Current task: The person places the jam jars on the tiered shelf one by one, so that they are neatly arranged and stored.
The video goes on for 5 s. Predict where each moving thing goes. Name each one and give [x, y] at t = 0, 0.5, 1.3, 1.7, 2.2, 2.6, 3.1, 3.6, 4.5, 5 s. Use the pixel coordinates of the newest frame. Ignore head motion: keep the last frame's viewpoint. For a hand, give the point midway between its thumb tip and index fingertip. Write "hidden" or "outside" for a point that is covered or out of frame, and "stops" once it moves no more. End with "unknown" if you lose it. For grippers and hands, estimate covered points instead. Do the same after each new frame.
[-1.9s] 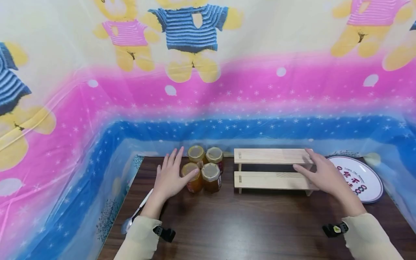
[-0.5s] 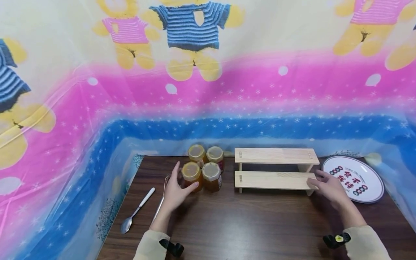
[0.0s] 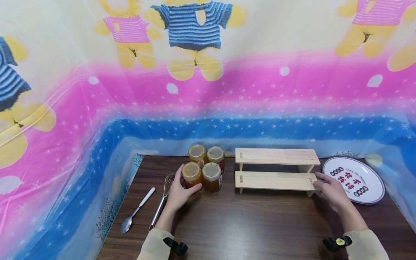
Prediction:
orange jam jar: [192, 176] [192, 176] [192, 175] [192, 175] [192, 175] [188, 172] [187, 166] [192, 159] [219, 150] [240, 149]
left hand: [189, 172] [191, 173] [191, 172] [192, 172] [191, 172] [187, 168] [185, 162] [191, 154] [217, 146] [237, 144]

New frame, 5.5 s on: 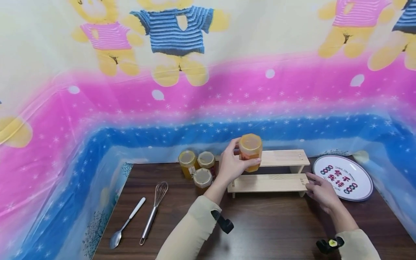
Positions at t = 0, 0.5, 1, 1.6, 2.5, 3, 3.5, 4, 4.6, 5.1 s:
orange jam jar: [250, 152] [269, 150] [281, 147] [286, 148] stops
left hand: [247, 147] [267, 144] [277, 142] [280, 142] [280, 143] [278, 143] [270, 142] [258, 140] [236, 146] [213, 153]

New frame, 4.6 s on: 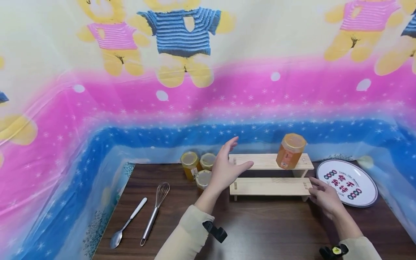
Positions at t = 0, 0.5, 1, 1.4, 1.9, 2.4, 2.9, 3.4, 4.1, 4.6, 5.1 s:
brown jam jar: [204, 181] [204, 181] [204, 181] [204, 181] [206, 184] [206, 184] [206, 183] [206, 183] [207, 182] [211, 170] [223, 161]
left hand: [240, 148] [216, 155] [201, 167] [201, 175] [201, 180] [202, 181] [203, 181] [203, 181] [204, 178] [209, 168] [219, 158]

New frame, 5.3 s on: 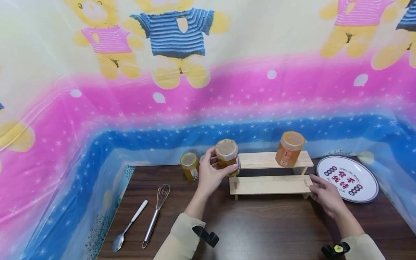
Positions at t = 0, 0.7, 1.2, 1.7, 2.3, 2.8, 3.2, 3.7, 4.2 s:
brown jam jar: [228, 157] [246, 150] [253, 149] stops
left hand: [224, 154] [241, 146] [248, 145] [248, 146] [248, 147] [244, 148] [233, 148] [209, 147] [187, 153]

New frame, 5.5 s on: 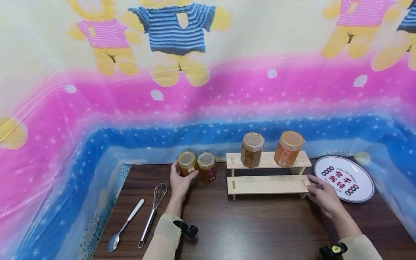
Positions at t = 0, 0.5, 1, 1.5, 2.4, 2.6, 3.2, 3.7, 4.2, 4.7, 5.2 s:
yellow jam jar: [188, 165] [187, 164] [188, 164] [187, 165] [184, 162] [183, 161] [194, 160] [212, 165] [238, 169] [259, 172] [277, 176]
left hand: [185, 163] [186, 162] [186, 162] [186, 162] [181, 158] [181, 157] [192, 157] [208, 161] [235, 166] [255, 168] [272, 172]

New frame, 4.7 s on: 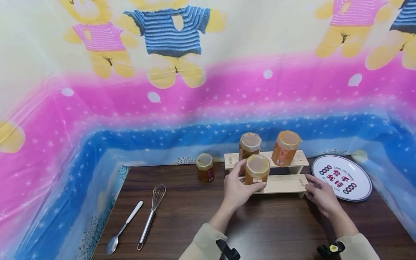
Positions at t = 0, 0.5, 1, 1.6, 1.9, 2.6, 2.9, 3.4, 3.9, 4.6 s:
yellow jam jar: [257, 172] [276, 176] [285, 179] stops
left hand: [252, 168] [270, 172] [279, 175] [281, 172] [281, 172] [273, 173] [266, 173] [244, 169] [215, 165] [198, 163]

